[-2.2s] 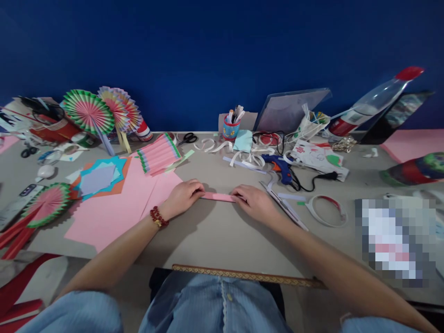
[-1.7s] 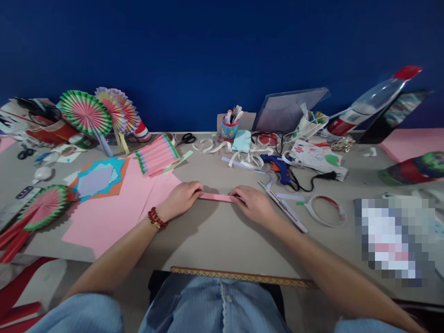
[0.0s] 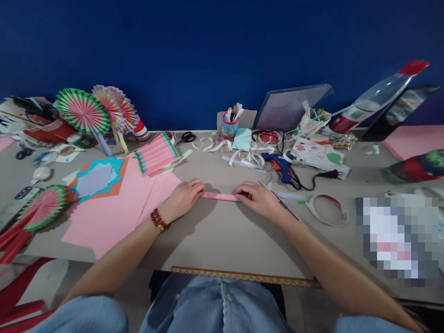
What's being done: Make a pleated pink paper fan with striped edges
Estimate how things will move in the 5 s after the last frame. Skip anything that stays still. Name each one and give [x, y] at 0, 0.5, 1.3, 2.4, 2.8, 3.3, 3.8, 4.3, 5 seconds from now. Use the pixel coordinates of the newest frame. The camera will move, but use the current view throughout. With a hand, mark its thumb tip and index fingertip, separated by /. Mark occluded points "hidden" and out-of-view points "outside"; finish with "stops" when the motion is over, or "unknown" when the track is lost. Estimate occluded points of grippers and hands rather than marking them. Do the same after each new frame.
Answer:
pleated pink paper strip: [220, 196] [220, 196] [220, 196] [221, 197] [220, 197] [218, 200] [221, 205] stops
left hand: [204, 191]/[203, 194] [204, 191]/[203, 194] [204, 191]/[203, 194] [195, 205]/[209, 196] [195, 207]/[206, 196] [205, 203]/[205, 189] [214, 209]/[212, 209] [207, 213]/[208, 213] [199, 211]/[203, 209]
right hand: [237, 195]/[236, 198] [239, 195]/[236, 197] [240, 196]/[236, 199] [257, 206]/[238, 201] [241, 205]/[238, 201] [236, 203]/[236, 204] [235, 206]/[236, 206] [241, 216]/[232, 215] [239, 212]/[234, 209]

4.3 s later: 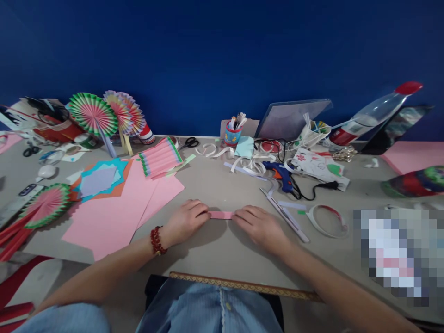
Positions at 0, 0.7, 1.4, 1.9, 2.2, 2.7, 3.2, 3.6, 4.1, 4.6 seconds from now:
pleated pink paper strip: [221, 215] [219, 212] [226, 198] [231, 195] [238, 207] [237, 212] [235, 210] [222, 199] [199, 181] [202, 182]
black-handled scissors: [187, 144] [187, 144] [187, 144] [187, 144] [187, 144] [187, 144] [187, 144] [187, 144] [209, 149] [240, 157]
left hand: [208, 219]/[209, 219] [199, 216]/[204, 214] [209, 204]/[212, 191] [232, 210]/[230, 215] [230, 221]/[230, 229] [232, 224]/[228, 231] [233, 219]/[229, 227] [218, 213]/[219, 220] [208, 189]/[209, 196] [214, 197]/[214, 201]
right hand: [242, 223]/[232, 221] [239, 219]/[234, 216] [239, 213]/[237, 219] [231, 214]/[234, 219] [232, 215]/[236, 210] [244, 203]/[245, 204] [245, 195]/[244, 206] [206, 150]/[202, 150] unknown

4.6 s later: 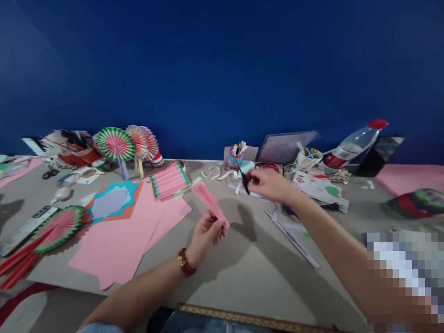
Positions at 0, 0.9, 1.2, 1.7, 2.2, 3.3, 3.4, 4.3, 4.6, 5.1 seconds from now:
pleated pink paper strip: [210, 204] [211, 209] [212, 208] [212, 209] [213, 209] [215, 214] [215, 214] [219, 217] stops
black-handled scissors: [244, 180] [245, 244] stops
left hand: [223, 219]/[222, 223] [226, 226]/[225, 229] [228, 228]/[228, 230] [228, 229]/[228, 230] [228, 228]/[228, 231] [230, 230]/[232, 236] [232, 230]/[232, 236] [228, 226]/[224, 228] [228, 226]/[225, 230] [228, 226]/[227, 232]
right hand: [246, 188]/[244, 185] [246, 263]/[257, 259] [246, 264]/[257, 260] [247, 263]/[257, 260] [249, 260]/[260, 261] stops

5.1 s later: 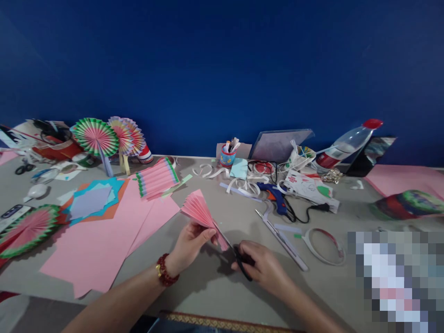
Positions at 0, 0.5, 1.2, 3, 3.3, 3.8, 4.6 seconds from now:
pleated pink paper strip: [206, 219] [207, 221] [207, 221] [219, 238] [221, 244] [223, 251] [223, 250]
black-handled scissors: [232, 248] [231, 247] [230, 246] hidden [238, 235] stops
left hand: [215, 229]/[214, 235] [217, 229]/[216, 238] [218, 228]/[216, 237] [216, 229]/[216, 232] [220, 233]/[221, 236] [223, 238]/[225, 239] [223, 237]/[222, 238]

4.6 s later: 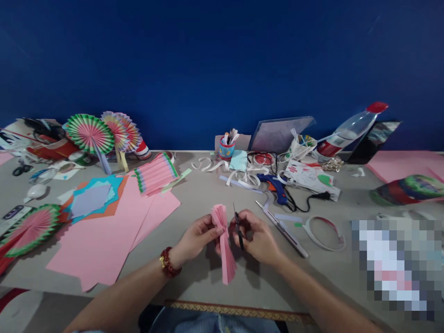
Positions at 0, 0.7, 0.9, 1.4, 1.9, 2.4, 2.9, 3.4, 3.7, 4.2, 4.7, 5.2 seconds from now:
pleated pink paper strip: [224, 241] [201, 208] [200, 208] [210, 218] [211, 223] [211, 220] [210, 220] [210, 220] [210, 220] [212, 224] [212, 224] [214, 229]
black-handled scissors: [238, 227] [232, 229] [232, 229] [230, 230] [231, 232] [227, 233] stops
left hand: [223, 229]/[223, 230] [195, 203]/[194, 204] [195, 203]/[195, 205] [203, 211]/[204, 214] [204, 212]/[205, 213] [204, 214]/[204, 216] [204, 213]/[203, 215] [204, 212]/[203, 215] [204, 212]/[203, 215] [207, 215]/[205, 218] [207, 215]/[206, 217] [209, 216]/[209, 214]
right hand: [232, 235]/[238, 226] [232, 242]/[245, 238] [232, 242]/[245, 239] [232, 243]/[245, 241] [240, 244]/[245, 243] [240, 245]/[243, 242] [239, 244]/[242, 242] [237, 245]/[241, 243] stops

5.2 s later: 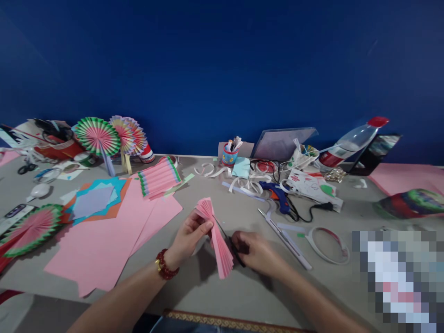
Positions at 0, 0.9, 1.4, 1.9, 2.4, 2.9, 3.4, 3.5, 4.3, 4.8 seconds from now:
pleated pink paper strip: [216, 236] [219, 240] [219, 242] [219, 241] [220, 244] [220, 243] [219, 242] stops
left hand: [212, 222]/[211, 220] [213, 225]/[212, 228] [214, 226]/[211, 231] [214, 227]/[211, 230] [217, 228]/[213, 234] [215, 228]/[212, 232] stops
right hand: [241, 255]/[240, 251] [239, 258]/[238, 254] [239, 257]/[241, 253] [240, 257]/[242, 254] [241, 257]/[240, 253] [240, 258]/[239, 253] [240, 259]/[241, 256] [239, 259]/[240, 256] [235, 262]/[239, 258] [235, 264]/[241, 261]

